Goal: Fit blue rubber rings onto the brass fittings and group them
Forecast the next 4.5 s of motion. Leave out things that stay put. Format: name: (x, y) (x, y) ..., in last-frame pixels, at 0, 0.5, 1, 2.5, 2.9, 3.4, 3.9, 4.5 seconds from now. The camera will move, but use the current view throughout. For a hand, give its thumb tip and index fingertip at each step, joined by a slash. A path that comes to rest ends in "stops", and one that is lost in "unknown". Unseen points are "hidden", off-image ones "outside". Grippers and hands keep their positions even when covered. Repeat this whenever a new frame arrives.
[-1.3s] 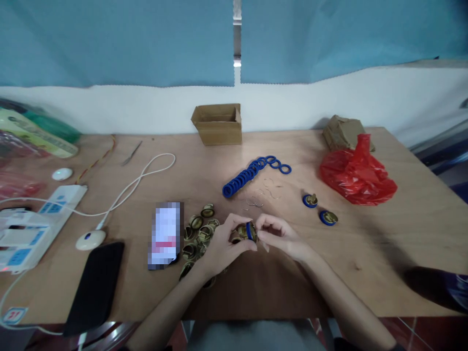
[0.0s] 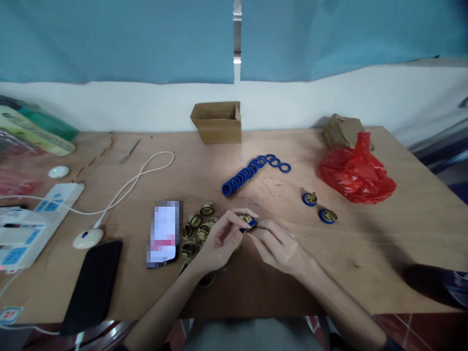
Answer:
brass fitting with blue ring: (248, 222) (247, 221) (243, 220) (291, 214) (300, 214) (310, 213) stops
blue rubber ring: (227, 189) (227, 189) (227, 189) (227, 189) (227, 189) (227, 189) (227, 189) (242, 213)
left hand: (241, 231)/(247, 230) (242, 224)/(246, 220) (251, 227)/(242, 214) (256, 235)/(261, 226) (248, 227)/(251, 228) (227, 258)/(227, 233) (220, 249)/(217, 229) (215, 235)/(219, 235)
right hand: (255, 236)/(245, 237) (254, 233)/(248, 230) (254, 234)/(247, 233) (294, 209)/(291, 208) (295, 200)/(294, 197) (249, 215)/(238, 203) (230, 195)/(223, 184) (240, 219)/(242, 209)

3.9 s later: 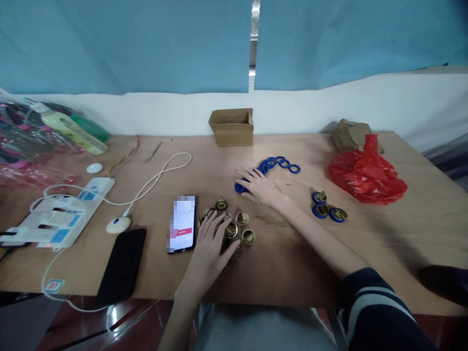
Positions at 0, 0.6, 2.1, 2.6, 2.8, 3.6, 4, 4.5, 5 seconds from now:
blue rubber ring: (241, 186) (256, 204) (266, 210) (265, 206) (265, 207) (269, 205) (267, 205) (269, 207) (266, 204)
left hand: (235, 239)/(232, 220) (230, 225)/(233, 227) (264, 210)/(260, 202) (261, 208)/(257, 203) (260, 208)/(257, 204) (266, 212)/(264, 204) (264, 212)/(262, 204) (266, 209)/(265, 201) (260, 209)/(265, 204)
right hand: (243, 192)/(236, 182) (254, 211)/(255, 203) (270, 207)/(272, 206) (273, 207)/(268, 204) (272, 209)/(268, 206) (274, 206)/(268, 200) (271, 210)/(265, 201) (275, 207)/(264, 205) (273, 208)/(267, 208)

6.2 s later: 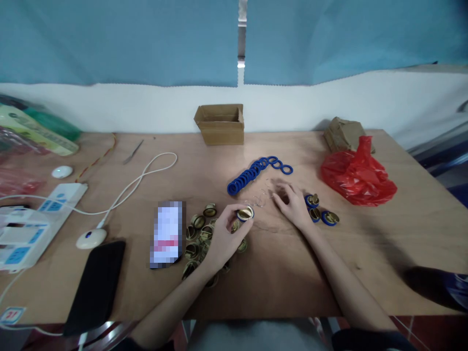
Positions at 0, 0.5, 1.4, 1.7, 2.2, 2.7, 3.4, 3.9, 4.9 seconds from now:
blue rubber ring: (246, 214) (247, 216) (247, 217) (247, 219) (248, 218) (249, 223) (251, 222) (253, 221) (255, 227)
brass fitting: (245, 214) (246, 215) (247, 216) (246, 218) (247, 217) (251, 222) (245, 219) (254, 220) (256, 227)
left hand: (251, 220)/(248, 211) (251, 221)/(250, 213) (253, 222)/(250, 213) (253, 222)/(251, 214) (253, 223)/(251, 214) (255, 224)/(258, 218) (253, 221)/(257, 223) (260, 231)/(250, 208) (260, 231)/(258, 220)
right hand: (276, 194)/(276, 187) (271, 198)/(269, 191) (268, 196)/(267, 198) (273, 194)/(272, 198) (279, 196)/(280, 201) (269, 205)/(262, 204) (265, 215)/(258, 217) (275, 207)/(276, 218) (260, 219)/(267, 226)

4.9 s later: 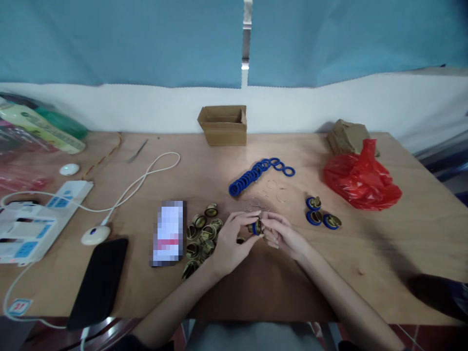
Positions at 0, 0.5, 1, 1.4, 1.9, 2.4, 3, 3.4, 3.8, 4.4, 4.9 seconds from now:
blue rubber ring: (255, 228) (257, 228) (253, 226) (256, 227) (257, 224) (261, 228) (275, 210) (297, 201) stops
brass fitting: (256, 228) (254, 229) (255, 226) (258, 227) (257, 224) (256, 230) (276, 210) (299, 200) stops
blue rubber ring: (234, 189) (234, 189) (234, 189) (234, 189) (234, 189) (234, 189) (234, 189) (234, 189) (234, 189) (233, 195) (236, 226)
left hand: (260, 233)/(258, 221) (258, 234)/(255, 224) (256, 232)/(258, 217) (257, 232)/(259, 220) (259, 234)/(258, 214) (260, 233)/(262, 219) (265, 238)/(265, 213) (259, 233)/(266, 233) (240, 216)/(241, 211) (235, 203)/(232, 194) (237, 230)/(239, 228)
right hand: (260, 220)/(267, 228) (259, 224)/(268, 232) (262, 218)/(262, 225) (261, 221)/(264, 227) (263, 218)/(266, 217) (270, 222)/(271, 218) (276, 210)/(281, 214) (300, 201)/(299, 202) (271, 209)/(269, 205) (251, 228)/(248, 231) (252, 226)/(250, 231)

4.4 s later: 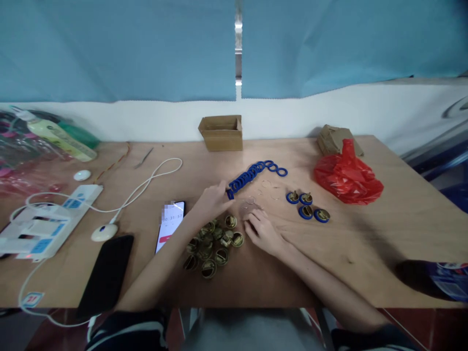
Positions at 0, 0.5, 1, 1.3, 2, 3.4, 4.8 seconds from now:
blue rubber ring: (230, 192) (232, 218) (233, 219) (232, 220) (247, 210) (248, 217) (245, 210)
brass fitting: (231, 222) (231, 222) (229, 221) (229, 221) (245, 212) (248, 218) (246, 209)
left hand: (232, 200)/(229, 192) (233, 224)/(235, 221) (231, 222)/(231, 219) (232, 223)/(232, 219) (247, 219)/(251, 208) (244, 216)/(247, 212) (244, 213)/(246, 203)
right hand: (246, 222)/(244, 226) (248, 220)/(246, 225) (248, 221)/(245, 225) (248, 220)/(246, 224) (250, 216)/(246, 209) (253, 213)/(246, 218) (252, 218)/(247, 215)

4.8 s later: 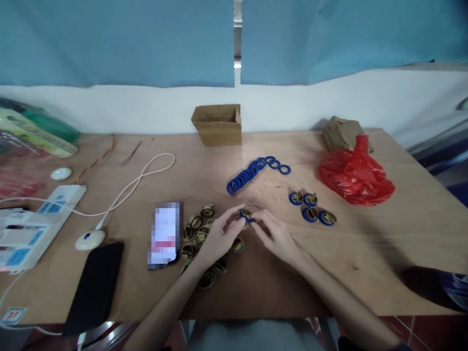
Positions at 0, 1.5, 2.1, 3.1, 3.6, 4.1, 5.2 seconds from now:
brass fitting: (246, 214) (244, 216) (246, 219) (246, 224) (247, 225) (247, 227) (246, 223)
left hand: (245, 220)/(247, 207) (249, 226)/(239, 210) (250, 228)/(245, 212) (246, 228)/(251, 212) (242, 230)/(252, 218) (240, 230)/(253, 223) (246, 229)/(251, 216)
right hand: (253, 225)/(248, 221) (260, 206)/(259, 210) (256, 212)/(258, 219) (251, 228)/(253, 232) (252, 232)/(246, 238) (251, 235)/(244, 239) (252, 227)/(254, 220)

